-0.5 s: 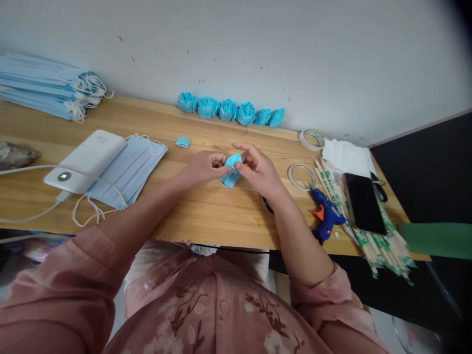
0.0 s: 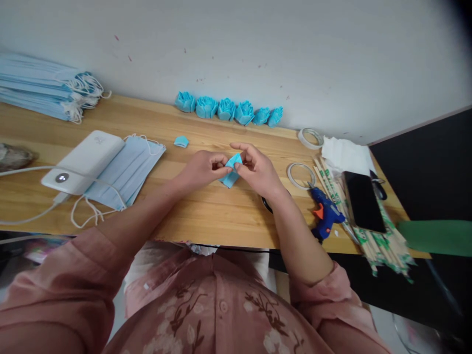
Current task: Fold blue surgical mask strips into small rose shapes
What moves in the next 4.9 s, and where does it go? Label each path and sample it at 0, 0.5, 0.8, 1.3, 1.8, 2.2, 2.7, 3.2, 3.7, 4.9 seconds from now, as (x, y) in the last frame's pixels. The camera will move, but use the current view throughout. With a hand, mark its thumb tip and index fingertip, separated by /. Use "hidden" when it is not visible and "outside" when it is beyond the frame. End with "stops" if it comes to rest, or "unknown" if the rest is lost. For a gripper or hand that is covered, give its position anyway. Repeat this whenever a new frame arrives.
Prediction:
folded blue mask petal: (235, 161) (233, 160) (234, 160) (230, 153) (231, 157) (233, 158) (235, 160) (235, 162) (235, 159) (236, 167)
left hand: (231, 169)/(221, 175) (231, 169)/(220, 174) (232, 170)/(219, 175) (229, 162)/(218, 166) (230, 165)/(219, 169) (230, 167)/(220, 170) (232, 169)/(222, 173) (230, 163)/(225, 169) (233, 169)/(222, 172) (233, 177)/(223, 180)
right hand: (235, 165)/(228, 147) (233, 165)/(227, 148) (232, 166)/(227, 148) (236, 156)/(231, 139) (230, 164)/(228, 144) (235, 158)/(231, 141) (233, 164)/(229, 145) (229, 167)/(231, 139) (232, 160)/(234, 136) (233, 173)/(225, 156)

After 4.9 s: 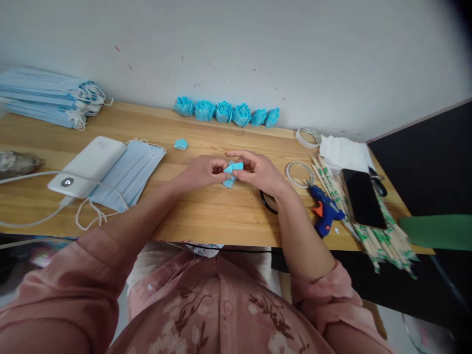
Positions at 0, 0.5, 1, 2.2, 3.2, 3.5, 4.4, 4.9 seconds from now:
folded blue mask petal: (234, 167) (230, 163) (227, 156) (227, 155) (226, 152) (226, 153) (221, 142) (219, 141)
small white tape piece: hidden hidden (257, 166) (252, 161) (232, 159) (233, 159) (235, 159) (234, 154)
left hand: (231, 177)/(222, 180) (229, 170)/(220, 173) (226, 165)/(217, 168) (226, 163)/(214, 166) (227, 162)/(215, 165) (227, 162)/(217, 166) (225, 150)/(225, 152) (224, 148)/(226, 152)
right hand: (231, 173)/(223, 157) (233, 165)/(228, 149) (281, 132)/(274, 124) (255, 162)/(253, 165) (234, 159)/(235, 161) (234, 160)/(236, 162) (238, 157)/(233, 159) (242, 154)/(236, 150)

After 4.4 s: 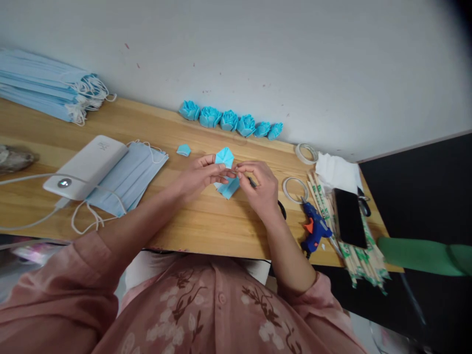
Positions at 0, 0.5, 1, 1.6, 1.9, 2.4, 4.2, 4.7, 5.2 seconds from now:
folded blue mask petal: (225, 157) (223, 155) (226, 160) (223, 155) (224, 157) (230, 163) (227, 179) stops
left hand: (229, 167)/(228, 167) (228, 164)/(228, 166) (230, 170)/(229, 171) (228, 164)/(229, 166) (227, 167)/(230, 166) (232, 173)/(226, 176) unknown
right hand: (240, 173)/(235, 174) (245, 170)/(238, 165) (237, 172)/(237, 175) (242, 171)/(245, 164) (238, 170)/(242, 164) (242, 167)/(246, 163) (236, 178)/(213, 158) stops

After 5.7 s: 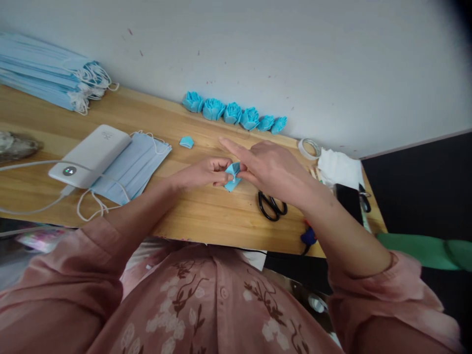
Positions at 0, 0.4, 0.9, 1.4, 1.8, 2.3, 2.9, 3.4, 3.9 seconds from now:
folded blue mask petal: (233, 170) (234, 168) (236, 159) (236, 162) (232, 154) (231, 153) (232, 151) (237, 156) (230, 147)
small white tape piece: hidden (234, 177) (241, 161) (237, 169) (236, 158) (235, 156) (235, 153) (240, 159) (233, 149)
small white tape piece: hidden hidden hidden hidden hidden hidden (253, 167) (239, 168) (224, 169)
left hand: (235, 180)/(228, 181) (236, 178)/(229, 179) (237, 170)/(226, 171) (236, 172)/(224, 172) (232, 163)/(220, 166) (233, 161)/(221, 166) (234, 160)/(225, 167) (238, 165)/(229, 169) (228, 155)/(223, 160)
right hand: (242, 166)/(223, 142) (241, 171)/(225, 137) (240, 167)/(249, 133) (238, 161)/(245, 138) (274, 166)/(268, 157) (257, 172)/(252, 173) (259, 167)/(255, 168) (234, 178)/(224, 177) (227, 171)/(227, 176)

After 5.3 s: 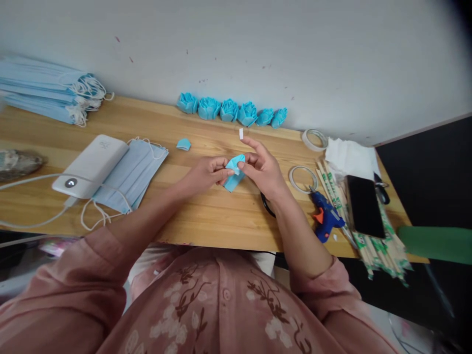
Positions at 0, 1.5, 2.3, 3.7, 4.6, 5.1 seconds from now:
folded blue mask petal: (235, 164) (231, 155) (232, 156) (232, 156) (229, 152) (234, 157)
small white tape piece: (241, 134) (230, 163) (228, 164) hidden (232, 157) (237, 161)
left hand: (235, 172)/(223, 179) (231, 164)/(219, 169) (230, 165)/(222, 170) (236, 168)/(226, 172) (228, 156)/(222, 172) (233, 164)/(222, 176)
right hand: (235, 162)/(237, 139) (233, 166)/(234, 171) (233, 167)/(233, 171) (234, 165)/(236, 170) (247, 156)/(241, 151) (234, 166)/(235, 147)

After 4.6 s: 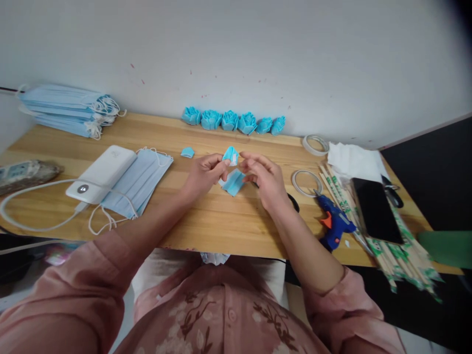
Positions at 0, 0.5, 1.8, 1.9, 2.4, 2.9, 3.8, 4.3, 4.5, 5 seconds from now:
folded blue mask petal: (231, 156) (236, 162) (233, 168) (233, 168) (235, 170) (238, 168) (236, 167) (234, 169) (235, 171) (232, 162)
small white tape piece: (234, 161) (239, 165) (231, 173) (231, 173) (233, 175) (236, 173) (234, 173) (232, 173) (233, 175) (231, 167)
right hand: (249, 160)/(243, 156) (237, 170)/(237, 152) (239, 168)/(235, 155) (240, 164)/(237, 155) (241, 164)/(238, 156) (244, 163)/(242, 154) (241, 168)/(239, 155) (242, 166)/(240, 156) (241, 167)/(238, 156) (237, 168)/(237, 155)

